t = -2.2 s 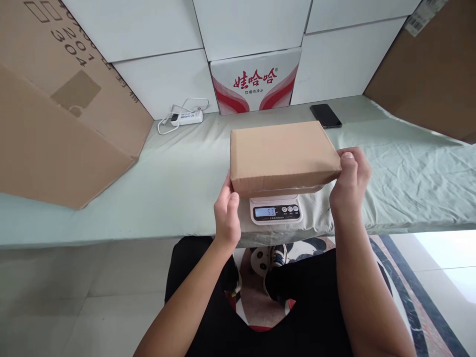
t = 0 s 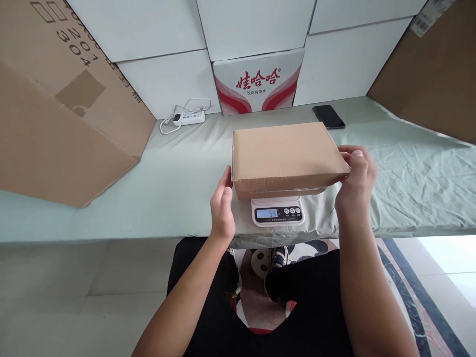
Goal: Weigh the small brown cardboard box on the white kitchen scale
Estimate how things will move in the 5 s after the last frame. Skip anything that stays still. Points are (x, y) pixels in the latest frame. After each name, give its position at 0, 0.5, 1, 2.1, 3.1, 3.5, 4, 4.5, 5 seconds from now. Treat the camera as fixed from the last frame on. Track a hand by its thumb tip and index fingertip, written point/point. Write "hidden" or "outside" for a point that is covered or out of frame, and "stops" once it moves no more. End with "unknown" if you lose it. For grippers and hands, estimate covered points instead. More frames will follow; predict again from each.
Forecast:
small brown cardboard box: (286, 161) (285, 161) (285, 160) (271, 113) (270, 121) (270, 121) (270, 121) (270, 121) (265, 107)
white digital kitchen scale: (277, 206) (277, 206) (277, 206) (277, 206) (277, 206) (277, 192) (270, 181) stops
left hand: (228, 184)/(229, 165) (229, 184)/(232, 165) (229, 184)/(232, 165) (231, 135)/(233, 127) (245, 184)/(230, 164) (264, 225)/(257, 194) (260, 208)/(251, 182) (237, 152)/(226, 145) (240, 141)/(233, 127)

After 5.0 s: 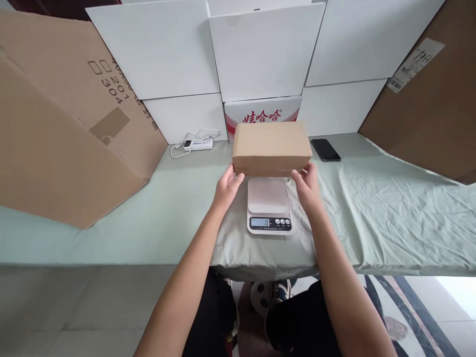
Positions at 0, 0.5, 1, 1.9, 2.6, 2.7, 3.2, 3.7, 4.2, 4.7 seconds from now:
small brown cardboard box: (271, 150) (279, 182) (277, 180) (277, 180) (277, 180) (277, 180) (278, 177) (271, 153) (269, 156) (268, 157)
left hand: (246, 173)/(240, 158) (247, 209)/(239, 188) (243, 207)/(233, 187) (251, 231)/(254, 219) (243, 223)/(234, 210) (239, 217)/(227, 203) (245, 198)/(239, 182) (243, 176)/(236, 159) (243, 174)/(240, 159) (243, 174)/(234, 160)
right hand: (292, 171)/(298, 163) (297, 197)/(311, 191) (299, 195)/(311, 194) (333, 191)/(326, 200) (331, 188)/(322, 196) (331, 188)/(320, 193) (317, 184)/(309, 192) (304, 154)/(297, 155) (295, 158)/(290, 161) (294, 160)/(291, 156)

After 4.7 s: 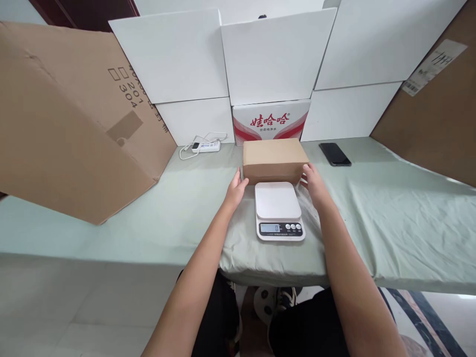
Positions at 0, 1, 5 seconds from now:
small brown cardboard box: (274, 161) (284, 171) (288, 182)
left hand: (250, 177)/(240, 163) (250, 207)/(241, 182) (221, 185)/(221, 185)
right hand: (302, 164)/(299, 160) (327, 187)/(324, 175) unknown

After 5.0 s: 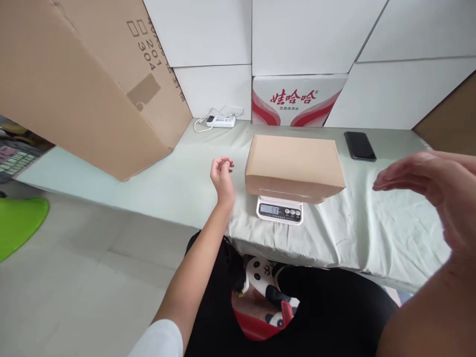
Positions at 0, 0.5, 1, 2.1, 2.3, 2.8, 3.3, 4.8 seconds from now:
small brown cardboard box: (293, 170) (293, 170) (293, 170) (291, 141) (291, 142) (298, 130) (299, 164) (297, 169)
left hand: (228, 163)/(229, 163) (225, 162)/(222, 173) (243, 171)/(244, 175) (261, 151)/(257, 141) (258, 148)/(254, 140) (261, 146)/(265, 134) (254, 186)/(257, 168) (227, 175)/(230, 163)

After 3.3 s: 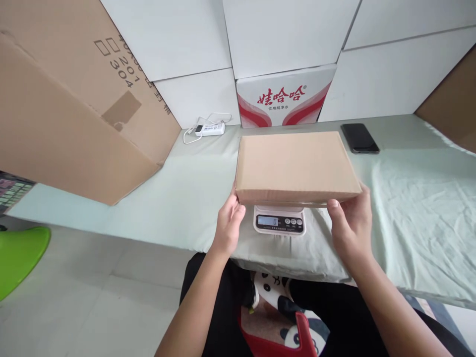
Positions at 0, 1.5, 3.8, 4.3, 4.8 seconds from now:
left hand: (245, 200)/(248, 178) (216, 190)/(220, 174) (233, 198)/(239, 181) (236, 199)/(242, 181) (237, 200)/(242, 182)
right hand: (327, 199)/(339, 176) (379, 185)/(373, 173) unknown

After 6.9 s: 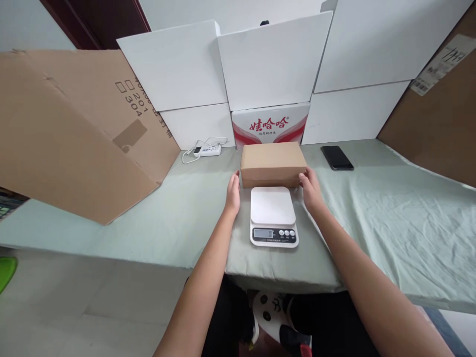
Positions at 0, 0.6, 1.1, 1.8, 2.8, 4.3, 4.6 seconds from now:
small brown cardboard box: (273, 165) (273, 165) (277, 165) (279, 190) (280, 188) (285, 180) (272, 157)
left hand: (236, 174)/(240, 169) (237, 173)/(244, 167) (234, 183)/(240, 170) (231, 215)/(236, 198) (203, 207)/(211, 192) (236, 199)/(242, 185) (233, 169)/(239, 164)
right hand: (299, 174)/(298, 166) (294, 176)/(293, 169) (301, 185)/(307, 173) (307, 210)/(314, 201) (341, 198)/(336, 193) (322, 190)/(317, 179) (303, 169)/(302, 156)

